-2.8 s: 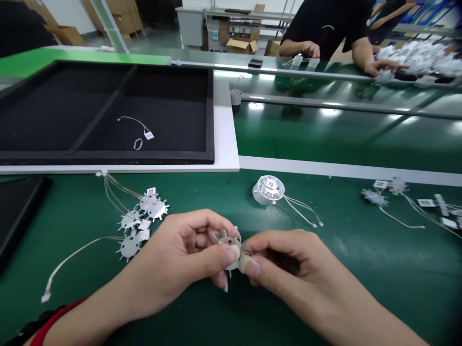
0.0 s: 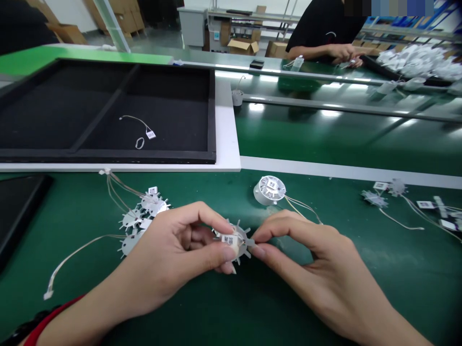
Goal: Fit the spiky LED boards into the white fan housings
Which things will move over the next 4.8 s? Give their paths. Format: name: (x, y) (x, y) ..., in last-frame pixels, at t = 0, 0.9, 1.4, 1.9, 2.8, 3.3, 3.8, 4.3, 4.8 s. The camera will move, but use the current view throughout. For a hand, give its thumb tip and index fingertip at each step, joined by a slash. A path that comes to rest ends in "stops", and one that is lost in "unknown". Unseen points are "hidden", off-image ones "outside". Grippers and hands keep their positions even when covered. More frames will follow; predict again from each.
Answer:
left hand: (241, 249)/(234, 241) (240, 244)/(231, 237) (253, 242)/(234, 235) (241, 231)/(228, 230) (241, 254)/(233, 229) (237, 235)/(231, 218) (235, 238)/(236, 221) (225, 246)/(232, 227) (222, 246)/(231, 230)
right hand: (255, 240)/(251, 248) (255, 238)/(246, 245) (261, 240)/(246, 251) (263, 259)/(242, 255) (244, 250)/(245, 268) (252, 234)/(257, 259) (251, 234)/(258, 263) (246, 239)/(237, 245) (245, 239)/(239, 247)

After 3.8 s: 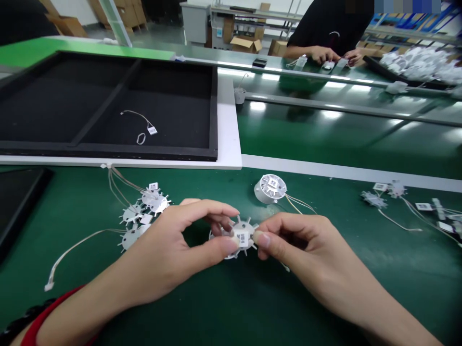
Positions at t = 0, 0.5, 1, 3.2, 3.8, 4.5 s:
spiky LED board with QR tag: (242, 236) (228, 237) (227, 237) (228, 231) (253, 201) (298, 182)
round white fan housing: (223, 241) (228, 241) (226, 241) (227, 234) (253, 204) (299, 185)
white fan housing with fitted LED board: (270, 188) (270, 188) (270, 188) (270, 188) (270, 188) (287, 179)
left hand: (236, 234)/(237, 217) (226, 242)/(232, 224) (223, 242)/(232, 226) (227, 247)/(237, 219) (219, 225)/(234, 195) (215, 231)/(232, 227)
right hand: (252, 230)/(258, 259) (246, 235)/(238, 241) (245, 236)/(239, 244) (273, 287)/(255, 290) (254, 209)/(251, 195) (285, 184)/(293, 167)

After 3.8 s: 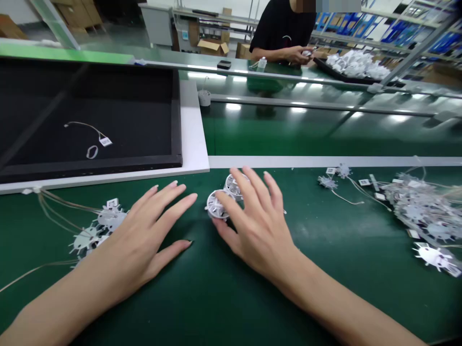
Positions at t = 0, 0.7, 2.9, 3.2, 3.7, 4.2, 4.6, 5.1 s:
spiky LED board with QR tag: (218, 204) (263, 178) hidden hidden hidden hidden hidden hidden
round white fan housing: (218, 207) (264, 180) hidden hidden hidden hidden hidden hidden
white fan housing with fitted LED board: (234, 185) (254, 176) hidden hidden hidden hidden hidden hidden
round white fan housing with yellow wire: (204, 97) (204, 97) (208, 110) (198, 258) (198, 246) (195, 235) (193, 234) (194, 246)
left hand: (186, 234)/(197, 201) (181, 242)/(199, 233) (172, 230)/(196, 236) (202, 285)/(188, 194) (200, 244)/(209, 235) (184, 246)/(205, 224) (194, 236)/(202, 225) (196, 248)/(201, 228)
right hand: (219, 212)/(216, 198) (252, 182)/(258, 164) (205, 95)/(206, 96) (204, 230)/(181, 240) (186, 314)/(175, 306) (202, 257)/(198, 260) (202, 259)/(197, 263) (216, 239)/(209, 242)

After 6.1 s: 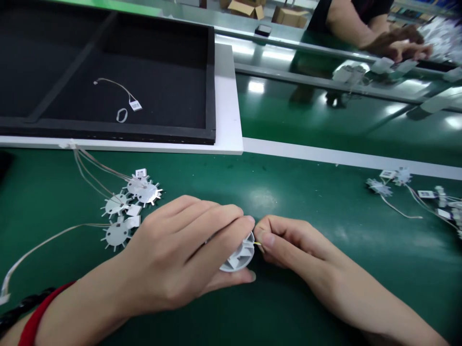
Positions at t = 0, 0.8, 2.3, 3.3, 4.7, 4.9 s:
round white fan housing with yellow wire: (236, 249) (232, 241) (230, 229) (220, 223) stops
spiky LED board with QR tag: (147, 191) (147, 191) (147, 191) (231, 178) (230, 235) (231, 240)
left hand: (258, 262)/(248, 225) (256, 255)/(242, 220) (240, 255)/(239, 237) (221, 253)/(190, 173) (241, 243)/(241, 226) (246, 256)/(243, 239)
right hand: (248, 225)/(267, 260) (263, 228)/(254, 242) (154, 192)/(155, 197) unknown

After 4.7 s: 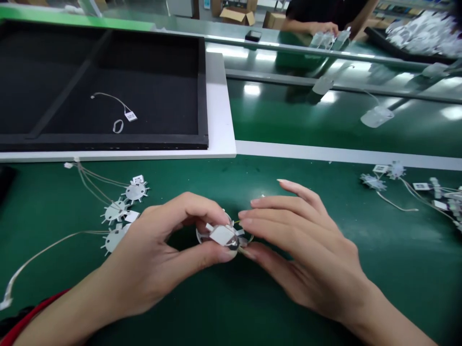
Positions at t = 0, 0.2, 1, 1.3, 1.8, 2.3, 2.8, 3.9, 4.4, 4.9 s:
spiky LED board with QR tag: (226, 236) (227, 241) (238, 247) (238, 241) (231, 239) (229, 247) (230, 260) (223, 253) (222, 256) (222, 252)
left hand: (231, 243)/(228, 226) (235, 255)/(230, 239) (219, 244)/(231, 281) (231, 262)/(241, 262) (225, 244)/(233, 202) (224, 254)/(236, 207) (229, 272)/(242, 221) (228, 261)/(240, 215) (229, 267)/(238, 239) (230, 258)/(247, 225)
right hand: (244, 236)/(239, 232) (246, 239)/(237, 237) (250, 241)/(249, 241) (252, 239)/(253, 241) (251, 230)/(241, 239) (244, 234)/(252, 266) (238, 253)/(237, 271) (226, 258)/(225, 287) (232, 257)/(240, 287) (223, 258)/(233, 292)

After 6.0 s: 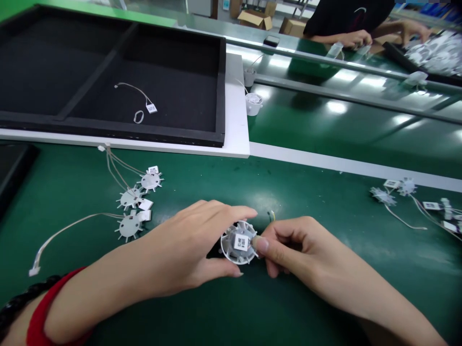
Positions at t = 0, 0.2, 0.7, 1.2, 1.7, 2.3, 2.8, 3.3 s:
round white fan housing with yellow wire: (238, 243) (238, 243) (238, 244) (241, 238) (235, 228) (234, 224) (235, 225) (239, 217)
spiky LED board with QR tag: (243, 240) (241, 240) (240, 241) (243, 235) (239, 227) (237, 222) (237, 223) (240, 215)
left hand: (233, 267)/(254, 218) (233, 266)/(254, 220) (233, 261)/(252, 226) (242, 255)/(259, 228) (238, 248)/(252, 228) (235, 247)/(242, 190) (231, 216)/(232, 196) (237, 233)/(239, 201)
right hand: (246, 240)/(267, 276) (243, 237)/(272, 273) (249, 239)/(276, 274) (261, 236)/(277, 270) (263, 227)/(269, 256) (234, 248)/(241, 202) (257, 228)/(249, 234) (254, 225)/(253, 241)

